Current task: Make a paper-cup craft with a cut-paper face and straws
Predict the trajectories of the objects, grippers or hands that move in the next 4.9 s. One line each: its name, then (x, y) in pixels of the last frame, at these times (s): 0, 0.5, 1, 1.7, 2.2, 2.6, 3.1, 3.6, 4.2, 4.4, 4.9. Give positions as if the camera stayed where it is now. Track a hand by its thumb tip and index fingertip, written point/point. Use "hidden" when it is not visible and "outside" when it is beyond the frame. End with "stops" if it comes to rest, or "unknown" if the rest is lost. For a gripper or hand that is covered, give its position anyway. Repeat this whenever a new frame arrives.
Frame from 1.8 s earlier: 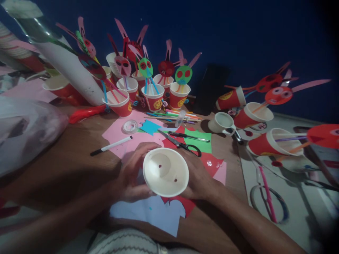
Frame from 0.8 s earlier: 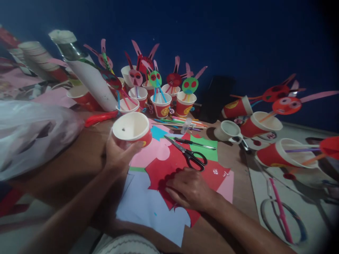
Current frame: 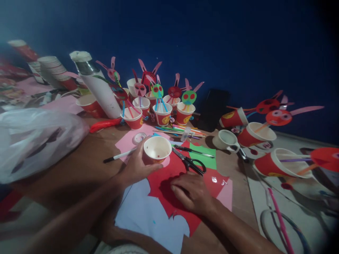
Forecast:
bright pink straw: (280, 219) (280, 219) (280, 219) (280, 219) (280, 219) (280, 219) (280, 219) (280, 219) (289, 232) (280, 229) (255, 219)
pale translucent straw: (268, 201) (268, 201) (268, 201) (268, 201) (268, 201) (268, 201) (268, 201) (254, 191) (242, 183) (242, 183) (240, 181)
left hand: (160, 162)/(151, 137) (135, 143)/(134, 131) (112, 137)/(117, 136) (130, 147)/(132, 147) (148, 195)/(149, 203) (153, 207)/(153, 211) (152, 205)/(161, 202) (157, 205)/(164, 206) stops
right hand: (174, 187)/(170, 186) (177, 184)/(173, 183) (172, 188)/(168, 187) (170, 189)/(169, 192) (173, 185)/(168, 184) (164, 188)/(165, 184) (175, 181)/(177, 186) (269, 190)/(281, 199) (266, 185)/(273, 186) (265, 184)/(271, 188) (253, 183)/(254, 185)

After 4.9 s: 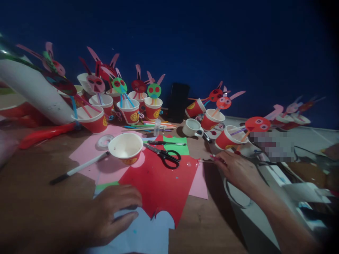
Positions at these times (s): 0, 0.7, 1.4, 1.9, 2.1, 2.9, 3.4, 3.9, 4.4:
bright pink straw: (223, 188) (166, 189) (136, 206) (134, 219) (132, 212) (138, 193) (134, 194) (137, 189) (133, 195)
pale translucent straw: (209, 161) (159, 161) (116, 182) (113, 199) (117, 193) (129, 184) (130, 178) (137, 173) (145, 196)
left hand: (135, 211)/(143, 211) (140, 175)/(146, 181) (136, 175)/(141, 192) (139, 189)/(146, 202) (140, 189)/(142, 202) (142, 181)/(143, 195) (145, 189)/(142, 201) (145, 193)/(143, 194) (142, 205)/(136, 209)
right hand: (217, 159)/(219, 161) (164, 159)/(171, 168) (132, 163)/(137, 168) (129, 172)/(138, 175) (129, 170)/(137, 174) (137, 158)/(131, 164) (136, 159)/(138, 170) (139, 154)/(139, 164) (137, 160)/(134, 167)

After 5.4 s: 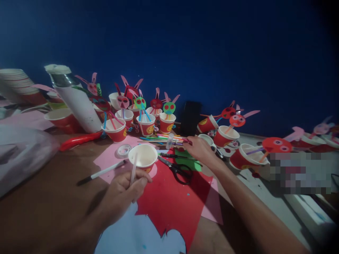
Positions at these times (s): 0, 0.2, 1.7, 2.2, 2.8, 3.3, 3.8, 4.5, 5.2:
bright pink straw: (186, 141) hidden (215, 140) (185, 160) hidden hidden (187, 130) (187, 132) (187, 135)
pale translucent straw: (133, 171) (134, 171) (119, 174) (97, 140) (116, 133) (125, 124) (128, 133) hidden hidden
purple straw: hidden hidden (194, 135) (168, 158) stops
orange straw: hidden hidden hidden hidden hidden hidden (179, 125) (174, 121) (130, 160)
left hand: (146, 177)/(147, 182) (147, 178)/(148, 183) (127, 164)/(137, 163) (109, 137)/(114, 133) (124, 126)/(129, 126) (133, 127)/(134, 127) (139, 126)/(140, 125) (133, 126)/(136, 120) (142, 167)/(153, 174)
right hand: (186, 141)/(187, 145) (182, 144)/(184, 143) (208, 142)/(214, 149) (186, 162)/(189, 167) (180, 142)/(183, 139) (181, 142)/(184, 141) (192, 133)/(189, 132) (182, 134)/(181, 137) (184, 137)/(185, 141)

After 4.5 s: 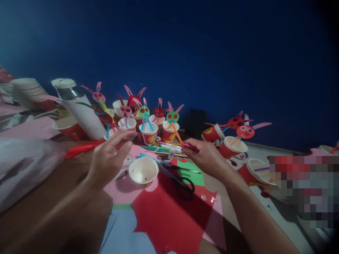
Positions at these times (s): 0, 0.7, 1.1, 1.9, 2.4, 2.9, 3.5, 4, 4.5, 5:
bright pink straw: (190, 147) (190, 148) hidden hidden hidden (192, 155) (164, 183) (166, 183) (170, 195) (172, 195)
orange straw: (177, 134) (129, 182) (157, 206) (158, 206) (157, 201) (131, 202) (122, 190) (125, 188) (124, 176) (150, 195)
yellow bendy straw: hidden hidden hidden hidden hidden (172, 136) (134, 174) (136, 175) (147, 230) (136, 238)
left hand: (133, 143)/(137, 135) (141, 190)/(152, 196) (159, 214)/(168, 228) (162, 212)/(166, 228) (161, 209)/(164, 224) (136, 196)/(152, 198) (133, 187)/(142, 184) (118, 182)/(129, 185) (129, 180)/(137, 184) (152, 203)/(161, 203)
right hand: (184, 149)/(184, 152) (187, 150)/(188, 154) (181, 148)/(182, 144) (178, 148)/(179, 144) (177, 146)/(179, 143) (180, 155)/(182, 158) (159, 184)/(158, 188) (159, 183)/(159, 188) (168, 196)/(163, 202) (162, 201)/(157, 200)

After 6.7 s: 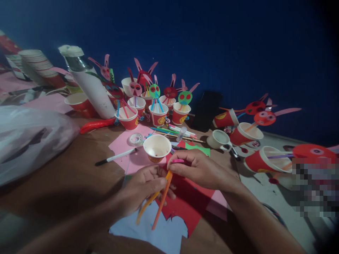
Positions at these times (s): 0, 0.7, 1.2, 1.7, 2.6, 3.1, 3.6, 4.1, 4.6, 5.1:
bright pink straw: (178, 162) (177, 161) (173, 164) (168, 190) (167, 193) (163, 189) (161, 194) (162, 195) (159, 200) (162, 200)
orange straw: (162, 201) (163, 203) (160, 200) (158, 191) (157, 192) (157, 193) (158, 192) (157, 191) (154, 193) (155, 196)
yellow bendy straw: (150, 199) (154, 194) (156, 187) (152, 184) (151, 185) (151, 185) (151, 184) (150, 185) (149, 186) (152, 190)
left hand: (169, 180)/(168, 179) (169, 176)/(165, 184) (172, 178)/(172, 183) (165, 171)/(164, 177) (165, 170)/(165, 177) (165, 170)/(165, 177) (164, 169)/(164, 175) (163, 168)/(165, 175) (165, 170)/(163, 176) (167, 175)/(167, 177)
right hand: (171, 167)/(170, 173) (169, 167)/(166, 170) (167, 169)/(164, 173) (176, 148)/(172, 167) (168, 163)/(167, 164) (166, 169)/(164, 162) (167, 165)/(157, 160) (165, 165)/(155, 158) (165, 166)/(154, 159) (161, 167)/(160, 169)

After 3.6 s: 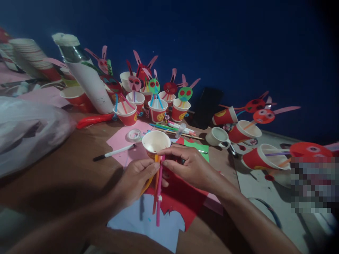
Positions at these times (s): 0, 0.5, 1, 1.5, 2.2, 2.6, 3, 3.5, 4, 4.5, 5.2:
bright pink straw: (159, 189) (160, 190) (158, 195) (160, 195) (166, 196) (167, 187) (166, 183) (170, 177) (184, 171) (185, 169) (183, 175)
orange straw: (156, 187) (156, 186) (152, 188) (153, 191) (159, 191) (162, 183) (163, 181) (167, 177) (176, 163) stops
yellow bendy straw: (150, 179) (149, 180) (147, 181) (151, 185) (154, 190) (161, 178) (162, 178) (167, 172) (172, 160) (174, 156) (176, 162)
left hand: (163, 164)/(163, 171) (162, 164)/(163, 170) (163, 166)/(161, 172) (165, 170)/(165, 173) (166, 178)/(172, 183) (168, 180)/(178, 180) (167, 179)/(179, 179) (170, 183)/(180, 184) (170, 180)/(171, 182) (163, 172)/(161, 175) (165, 186)/(162, 197)
right hand: (166, 161)/(156, 155) (164, 161)/(154, 154) (163, 162)/(153, 155) (160, 163)/(158, 165) (164, 158)/(166, 163) (170, 151)/(172, 155) (171, 150)/(173, 154) (175, 146)/(177, 151) (189, 135)/(190, 140) (192, 135)/(193, 140) (186, 137)/(188, 142)

